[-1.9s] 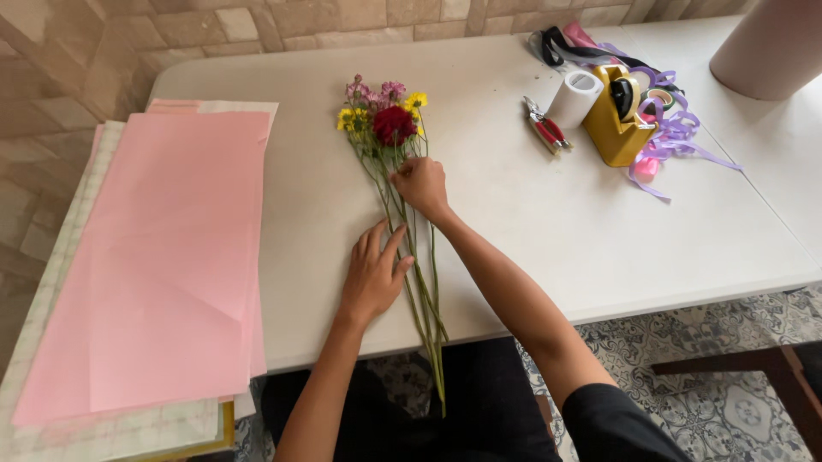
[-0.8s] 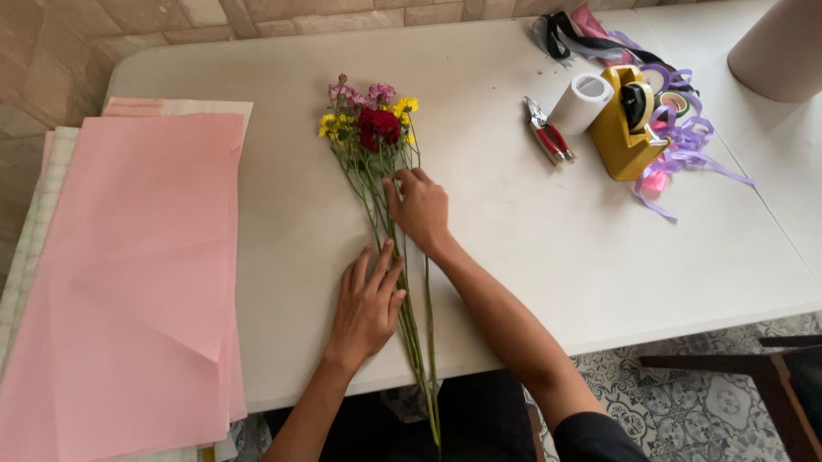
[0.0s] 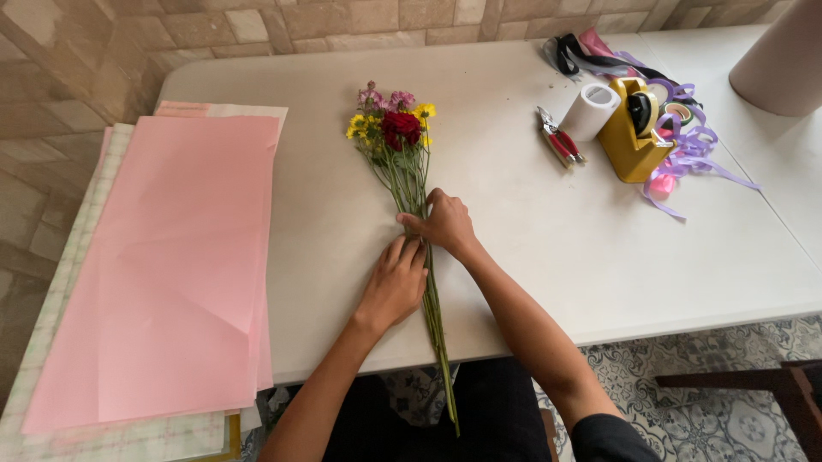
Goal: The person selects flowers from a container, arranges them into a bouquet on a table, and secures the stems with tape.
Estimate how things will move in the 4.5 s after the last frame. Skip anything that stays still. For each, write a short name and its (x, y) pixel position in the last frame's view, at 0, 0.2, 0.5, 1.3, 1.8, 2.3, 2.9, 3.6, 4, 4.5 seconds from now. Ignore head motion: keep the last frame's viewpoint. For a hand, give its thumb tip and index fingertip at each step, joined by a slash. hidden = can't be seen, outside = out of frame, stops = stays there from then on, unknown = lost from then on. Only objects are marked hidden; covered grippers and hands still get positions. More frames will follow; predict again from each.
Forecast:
bouquet of red, yellow and pink flowers: (407, 190) (408, 185) (408, 172) (414, 165) (403, 152) (399, 138) (421, 140) (372, 130) (389, 126) (436, 134)
left hand: (426, 267)/(423, 248) (427, 263)/(427, 246) (407, 222)/(407, 209) (409, 204)/(418, 183) (419, 169)/(423, 173) (414, 180)/(422, 170) (433, 188)/(441, 177) (396, 172)/(398, 163) (415, 163)/(419, 161) (467, 165)/(467, 164)
right hand: (400, 217)/(430, 204) (406, 218)/(429, 206) (406, 204)/(431, 206) (420, 215)/(425, 203) (415, 220)/(416, 198) (431, 175)/(416, 166) (439, 177)/(431, 164) (421, 250)/(402, 255) (453, 237)/(437, 256) (511, 232)/(521, 236)

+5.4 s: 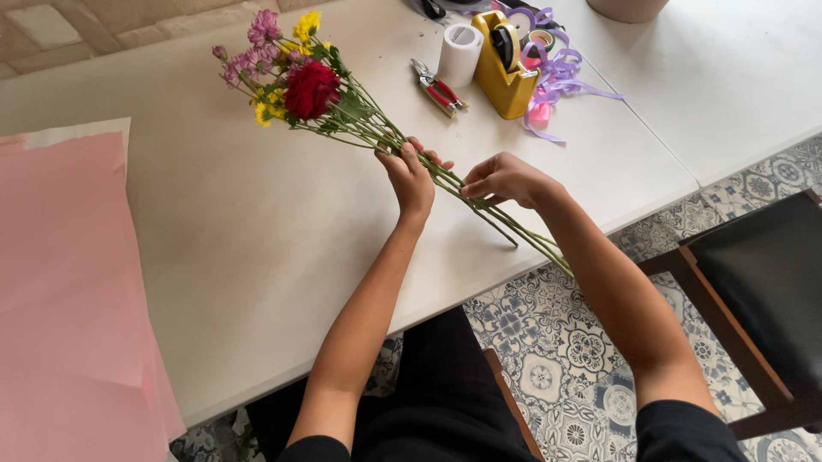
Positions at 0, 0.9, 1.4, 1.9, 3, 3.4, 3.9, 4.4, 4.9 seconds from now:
bouquet of red, yellow and pink flowers: (363, 123) (371, 125) (378, 150) (385, 162) (383, 158) (391, 154) (377, 164) (372, 161) (378, 165)
left hand: (406, 145)/(397, 136) (408, 148)/(395, 138) (474, 206)/(482, 159) (474, 203)/(473, 170) (452, 181)/(450, 174) (470, 196)/(471, 172) (454, 180)/(463, 168) stops
right hand: (464, 194)/(463, 191) (469, 183)/(463, 198) (481, 188)/(475, 202) (485, 209)/(475, 188) (479, 190)/(473, 177) (480, 194)/(482, 173) (481, 185)/(476, 159) (467, 186)/(469, 150) (517, 104)/(537, 84)

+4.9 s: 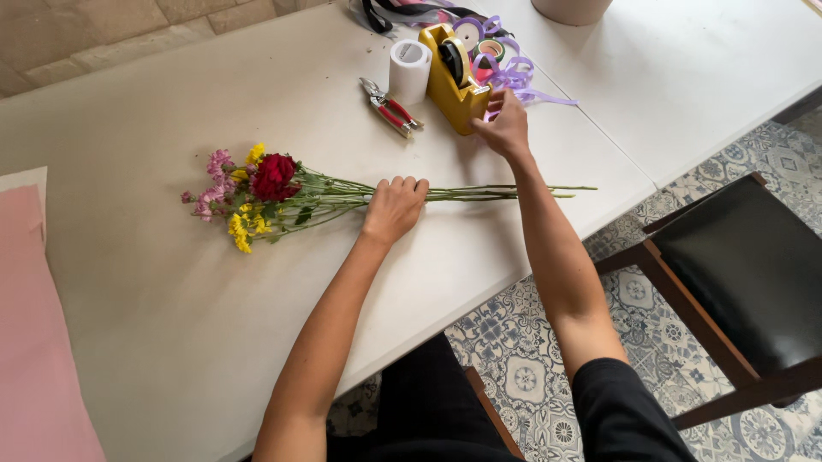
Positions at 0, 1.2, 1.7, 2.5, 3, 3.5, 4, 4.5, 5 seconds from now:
yellow tape dispenser: (455, 80) (448, 108) (446, 136) stops
left hand: (421, 200)/(417, 190) (428, 195)/(423, 188) (431, 191)/(429, 188) (440, 194)/(439, 192) (438, 197)/(436, 196) (449, 207)/(437, 200) (449, 212)/(432, 202) (444, 209)/(430, 202) (442, 211)/(428, 201)
right hand: (471, 121)/(490, 98) (465, 104)/(474, 113) (468, 153)/(463, 159) (459, 211)/(453, 219) (457, 214)/(452, 219) (458, 197)/(459, 201) (460, 213)/(454, 213) (463, 168)/(463, 174) (451, 168)/(452, 177)

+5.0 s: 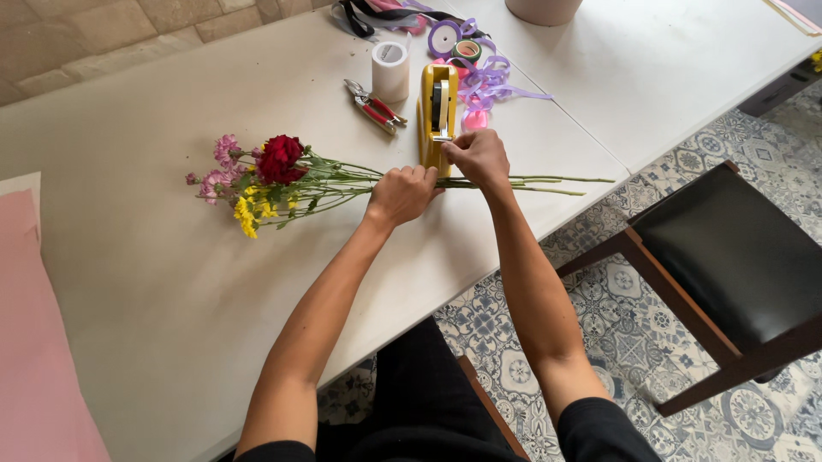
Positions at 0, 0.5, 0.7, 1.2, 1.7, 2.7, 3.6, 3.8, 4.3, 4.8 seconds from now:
bouquet of red, yellow and pink flowers: (334, 184) (332, 190) (324, 180) (299, 175) (287, 186) (306, 202) (303, 197) (304, 192) (345, 164) (351, 170)
left hand: (438, 189)/(424, 180) (440, 197)/(424, 189) (432, 198)/(421, 184) (413, 183)/(413, 177) (413, 190)/(410, 183) (432, 202)/(420, 194) (430, 207)/(414, 200) (431, 215)/(412, 206) (388, 239)/(353, 231) (390, 209)/(371, 177)
right hand: (445, 147)/(447, 156) (447, 180)/(443, 179) (446, 187)/(441, 190) (473, 165)/(477, 194) (415, 199)/(417, 204) (458, 203)/(446, 200) (441, 197)/(439, 201) (435, 202)/(437, 210) (428, 256)/(414, 274) (416, 270)/(415, 248)

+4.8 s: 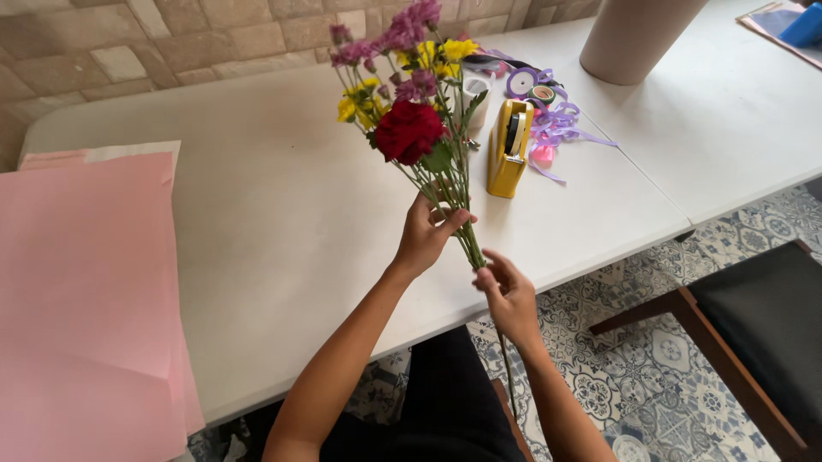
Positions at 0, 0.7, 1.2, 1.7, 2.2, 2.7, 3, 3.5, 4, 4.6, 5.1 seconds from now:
bouquet of red, yellow and pink flowers: (439, 173) (350, 152) (309, 172) (307, 189) (290, 194) (291, 208) (298, 206) (298, 218) (293, 225) (311, 219) (341, 194)
left hand: (467, 211)/(454, 183) (375, 185)/(346, 178) (319, 197)/(313, 194) (331, 208)/(318, 204) (325, 219)/(304, 215) (342, 226)/(326, 211) (349, 223)/(342, 197) (347, 224)/(341, 206) (353, 234)/(342, 211) (421, 228)/(419, 220) (490, 208)/(487, 203)
right hand: (481, 269)/(481, 252) (381, 184)/(366, 182) (327, 207)/(331, 202) (333, 214)/(333, 207) (348, 233)/(334, 231) (357, 218)/(351, 213) (364, 218)/(356, 200) (398, 226)/(397, 200) (434, 221)/(447, 221) (469, 228)/(478, 219) (512, 205)/(525, 205)

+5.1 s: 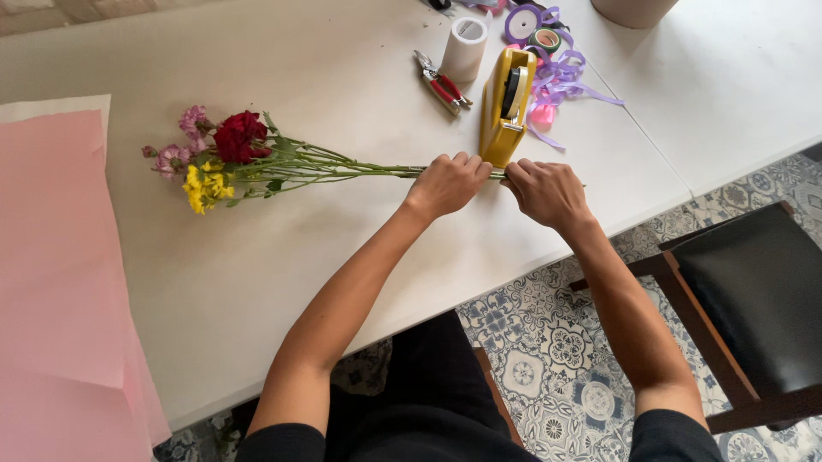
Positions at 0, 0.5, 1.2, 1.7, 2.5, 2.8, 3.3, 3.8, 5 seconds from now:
bouquet of red, yellow and pink flowers: (306, 164) (316, 159) (322, 165) (322, 172) (329, 161) (330, 149) (332, 149) (334, 139) (328, 143)
left hand: (478, 179)/(475, 174) (487, 164)/(481, 167) (484, 162)/(490, 157) (485, 169)/(491, 160) (498, 170)/(490, 166) (498, 160)/(489, 164) (501, 164)/(481, 177) (503, 161)/(482, 176) (501, 173)/(484, 164)
right hand: (503, 179)/(517, 180) (526, 111)/(522, 122) (519, 123)/(511, 135) (511, 155)/(503, 163) (512, 166)/(508, 168) (513, 165)/(514, 164) (513, 171)/(526, 172) (511, 169)/(526, 175) (530, 145)/(530, 146)

